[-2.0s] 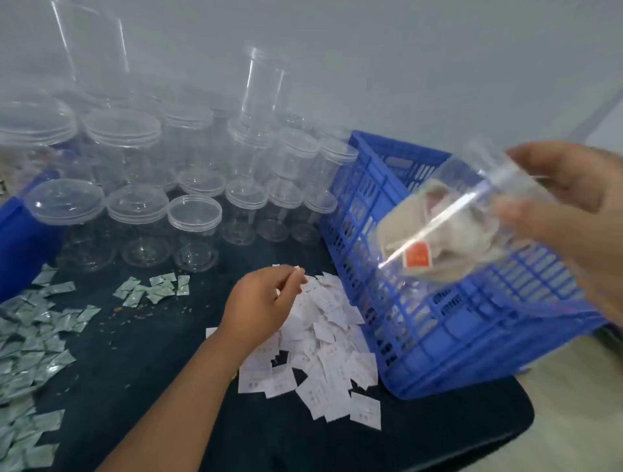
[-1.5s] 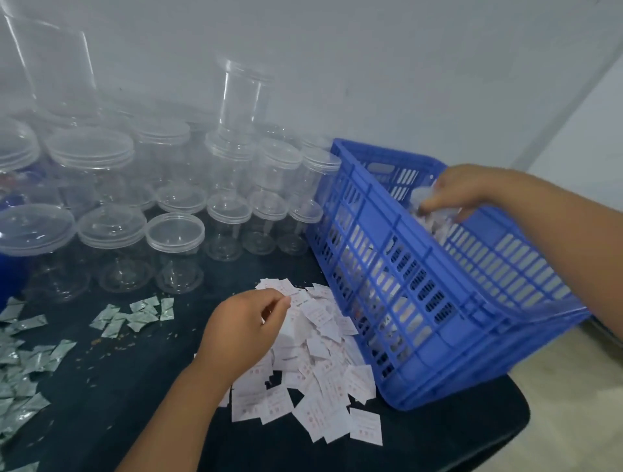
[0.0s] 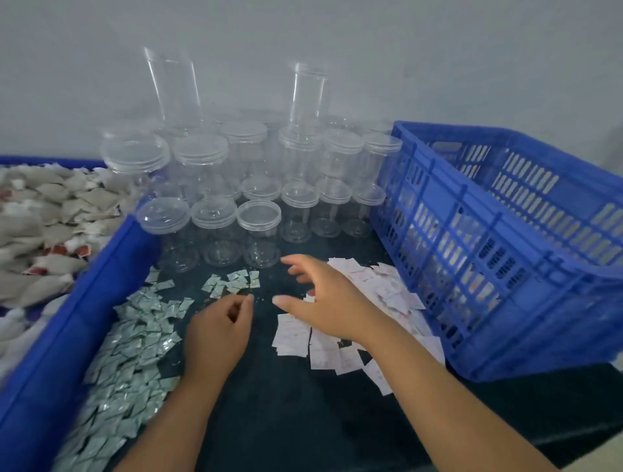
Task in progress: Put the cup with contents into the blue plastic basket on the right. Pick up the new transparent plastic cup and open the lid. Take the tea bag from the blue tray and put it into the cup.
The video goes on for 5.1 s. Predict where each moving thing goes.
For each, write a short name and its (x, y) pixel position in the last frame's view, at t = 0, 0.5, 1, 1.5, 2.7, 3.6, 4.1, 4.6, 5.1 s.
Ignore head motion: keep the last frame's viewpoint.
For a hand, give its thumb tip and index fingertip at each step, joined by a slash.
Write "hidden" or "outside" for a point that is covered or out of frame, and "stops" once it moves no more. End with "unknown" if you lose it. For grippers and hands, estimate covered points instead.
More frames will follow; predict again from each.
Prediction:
clear plastic jar: (261, 240) (261, 240) (273, 322) (283, 345) (316, 298) (283, 314) (286, 310) (279, 317) (270, 327)
round clear plastic lid: (259, 214) (259, 214) (250, 292) (270, 324) (253, 343) (243, 354) stops
bunch of tea bags with red tags: hidden hidden hidden hidden hidden hidden (52, 276) (26, 221) (248, 260)
left hand: (246, 294)/(247, 309) (237, 289)/(235, 314) (211, 283)/(236, 284) (310, 330)/(303, 314) (236, 323)/(231, 355) (37, 296)/(37, 268) (28, 300)/(31, 294) (8, 208)/(20, 205) (234, 249)/(242, 240)
right hand: (273, 298)/(280, 259) (242, 245)/(273, 229) (256, 352)/(292, 296) (247, 366)/(268, 314) (286, 331)/(323, 289) (260, 351)/(284, 306) (255, 344)/(286, 304) (256, 360)/(279, 308) (250, 367)/(274, 310)

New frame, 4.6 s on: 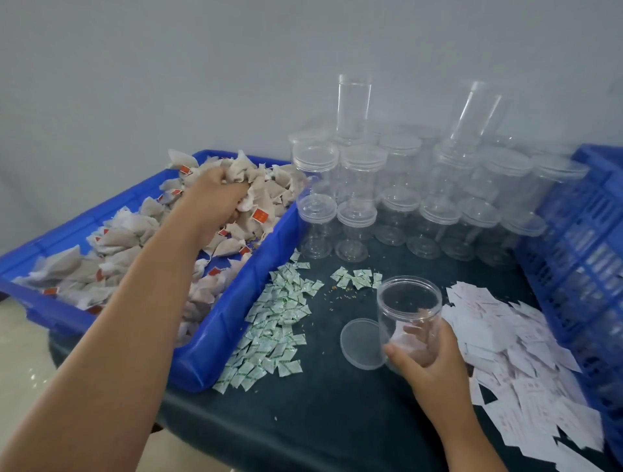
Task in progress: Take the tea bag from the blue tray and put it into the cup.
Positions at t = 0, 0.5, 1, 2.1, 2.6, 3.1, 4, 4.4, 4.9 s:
bunch of tea bags with red tags: (248, 198) (395, 261) (396, 254) (407, 338) (407, 337) (405, 338) (414, 346) (415, 341) (417, 336)
small bunch of tea bags: hidden hidden hidden hidden hidden (245, 231) (413, 321) (407, 312) (412, 308)
left hand: (243, 187)/(247, 187) (386, 248)/(394, 242) (387, 254)/(394, 243) (301, 206)/(309, 208) (242, 256)/(237, 265) (248, 227)/(241, 227) (417, 294)/(396, 320) (351, 284)/(350, 274) (351, 270)/(352, 276)

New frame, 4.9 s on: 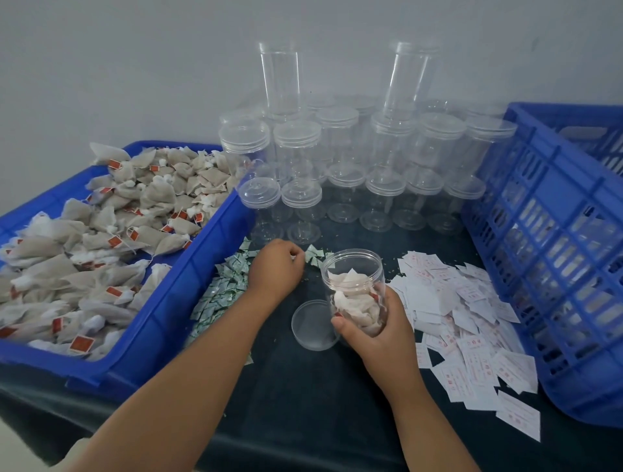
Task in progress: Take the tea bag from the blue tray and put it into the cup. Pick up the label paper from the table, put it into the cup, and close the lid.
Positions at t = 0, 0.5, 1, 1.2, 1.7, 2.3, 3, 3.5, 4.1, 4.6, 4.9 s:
clear plastic jar: (355, 292) (359, 295) (438, 287) (435, 286) (420, 286) (380, 292) (376, 292) (353, 309) (350, 343) (351, 333) (348, 317)
round clear plastic lid: (315, 325) (315, 325) (315, 325) (315, 325) (315, 325) (315, 325) (320, 322) (342, 282) (357, 291) (357, 284) (352, 284)
bunch of tea bags with red tags: (358, 311) (360, 315) (433, 308) (429, 309) (416, 307) (382, 315) (377, 315) (356, 325) (351, 365) (349, 356) (352, 335)
small bunch of tea bags: (351, 284) (356, 289) (436, 277) (433, 276) (418, 280) (377, 298) (373, 291) (353, 307) (349, 330) (353, 328) (349, 317)
small green sachet: (295, 255) (344, 302) (420, 288) (419, 287) (408, 287) (390, 294) (369, 303) (343, 315) hidden hidden hidden
white paper label: hidden hidden (378, 309) (370, 313) (362, 296) (378, 272) (368, 281) hidden hidden hidden (336, 284)
left hand: (300, 253)/(301, 258) (354, 269)/(355, 267) (379, 320)/(364, 312) (377, 314)/(367, 303) (365, 283)/(367, 288) (390, 249)/(388, 242) (331, 329)/(308, 305) (366, 286)/(367, 238) (376, 298)/(386, 284) (378, 314)/(370, 248) (377, 305)/(346, 242)
right hand: (332, 323)/(360, 282) (335, 322)/(365, 282) (399, 296)/(454, 286) (397, 296)/(450, 284) (385, 297)/(435, 278) (352, 314)/(393, 280) (352, 317)/(387, 278) (326, 334)/(355, 288) (353, 336)/(332, 310) (342, 340)/(340, 310) (327, 337)/(344, 299)

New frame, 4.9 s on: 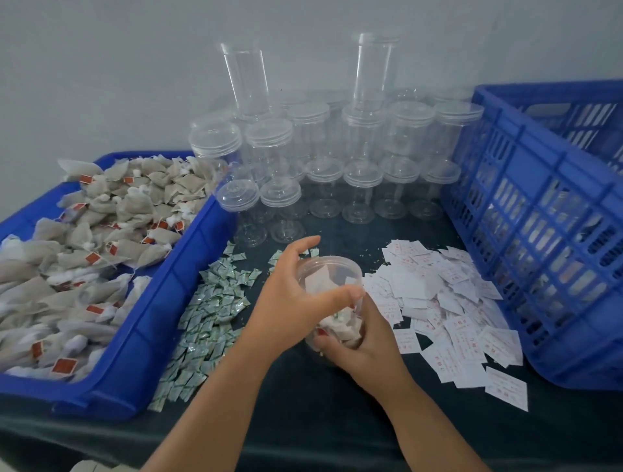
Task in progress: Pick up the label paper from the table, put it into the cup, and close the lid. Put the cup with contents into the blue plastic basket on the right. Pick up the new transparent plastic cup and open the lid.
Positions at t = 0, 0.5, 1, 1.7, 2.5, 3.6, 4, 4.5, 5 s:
clear plastic jar: (334, 311) (336, 293) (608, 159) hidden hidden hidden hidden hidden hidden
round clear plastic lid: (329, 278) (351, 268) hidden hidden hidden hidden hidden hidden hidden
bunch of tea bags with red tags: (340, 329) (328, 313) (544, 192) hidden hidden hidden hidden hidden hidden
small bunch of tea bags: (335, 311) (338, 290) (612, 146) hidden hidden hidden hidden hidden hidden
clear plastic jar: (273, 159) (273, 159) (273, 159) (273, 159) (273, 159) (273, 154) (329, 249) (318, 323) (324, 319)
round clear plastic lid: (269, 131) (269, 131) (269, 131) (269, 131) (269, 131) (267, 126) (334, 212) (294, 294) (292, 290)
left hand: (359, 297)/(324, 237) (324, 228)/(341, 220) (458, 179)/(482, 185) (436, 241)/(439, 248) (428, 237)/(432, 244) (313, 271)/(309, 291) (305, 267)/(306, 287) (341, 316)/(342, 254) (323, 294)/(304, 271)
right hand: (315, 333)/(329, 294) (313, 326)/(361, 245) (600, 187)/outside outside (449, 188)/(448, 183) (258, 173)/(294, 152) (314, 276)/(351, 236) (295, 349)/(318, 285) (303, 327)/(341, 281)

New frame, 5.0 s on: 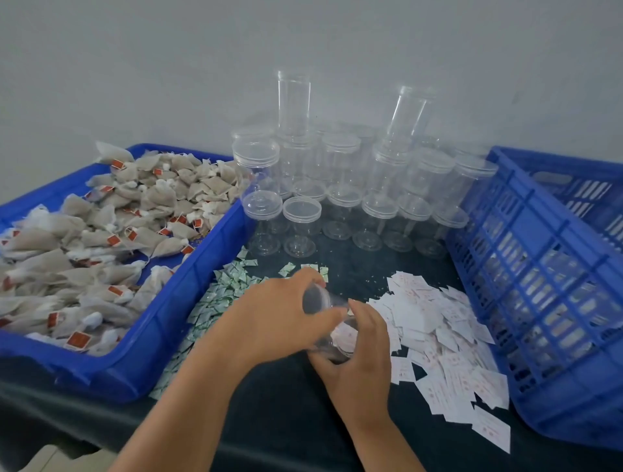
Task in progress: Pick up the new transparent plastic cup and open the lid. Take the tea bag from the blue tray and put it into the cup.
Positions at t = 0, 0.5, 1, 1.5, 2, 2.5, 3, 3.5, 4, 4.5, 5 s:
clear plastic jar: (336, 334) (348, 315) (328, 316) (321, 312) (322, 312) (333, 314) (345, 315) (341, 320) (346, 318) (335, 320) (343, 317)
round clear plastic lid: (316, 302) (292, 335) (290, 328) stops
bunch of tea bags with red tags: hidden hidden hidden hidden (176, 231) (248, 205) (276, 265) (322, 283) (331, 314) (333, 329) (339, 327)
small bunch of tea bags: hidden hidden hidden hidden hidden (236, 246) (255, 309) (262, 322) (262, 322) (262, 322) (261, 301)
left hand: (341, 310)/(324, 287) (286, 310)/(284, 298) (172, 230)/(182, 229) (184, 260)/(174, 258) (166, 220)/(179, 215) (239, 183)/(253, 186) (273, 250)/(276, 256) (324, 257)/(321, 280) (346, 272)/(342, 263) (318, 257)/(325, 268) (274, 304)/(258, 285)
right hand: (312, 339)/(354, 301) (318, 339)/(365, 299) (312, 346)/(349, 300) (303, 342)/(346, 301) (309, 344)/(342, 303) (305, 345)/(340, 302) (312, 341)/(347, 302) stops

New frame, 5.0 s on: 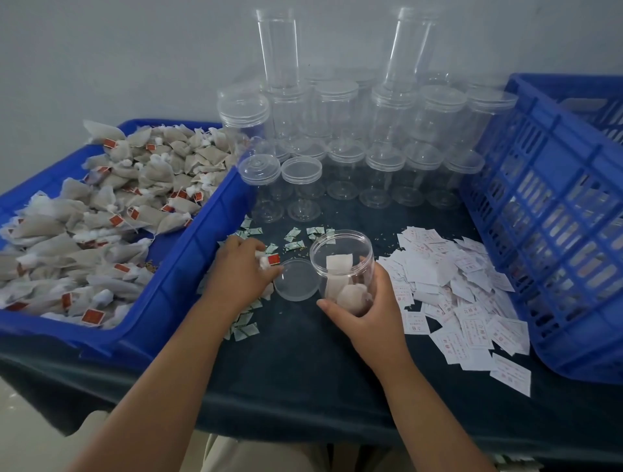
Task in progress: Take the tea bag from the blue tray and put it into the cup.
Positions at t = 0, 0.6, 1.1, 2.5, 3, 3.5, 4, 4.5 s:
clear plastic jar: (345, 272) (342, 273) (343, 277) (350, 273) (347, 272) (347, 271) (354, 273) (411, 263)
bunch of tea bags with red tags: (347, 285) (345, 286) (349, 296) (354, 295) (354, 290) (354, 289) (356, 294) (407, 284)
small bunch of tea bags: (266, 267) (261, 237) (335, 254) (352, 271) (347, 265) (346, 263) (355, 266) (416, 253)
small green sachet: hidden hidden hidden hidden (258, 267) (261, 264) (331, 236) hidden
left hand: (281, 269)/(264, 252) (254, 215)/(262, 207) (342, 251)/(347, 243) (347, 245)/(349, 257) (265, 268)/(258, 263) (253, 272)/(261, 257) (358, 250)/(354, 211) (350, 250)/(357, 250)
right hand: (320, 299)/(351, 263) (317, 301)/(351, 262) (313, 305)/(349, 263) (321, 298)/(358, 261) (322, 299)/(357, 260) (322, 300)/(354, 260) (326, 296)/(363, 253) (372, 276)/(424, 256)

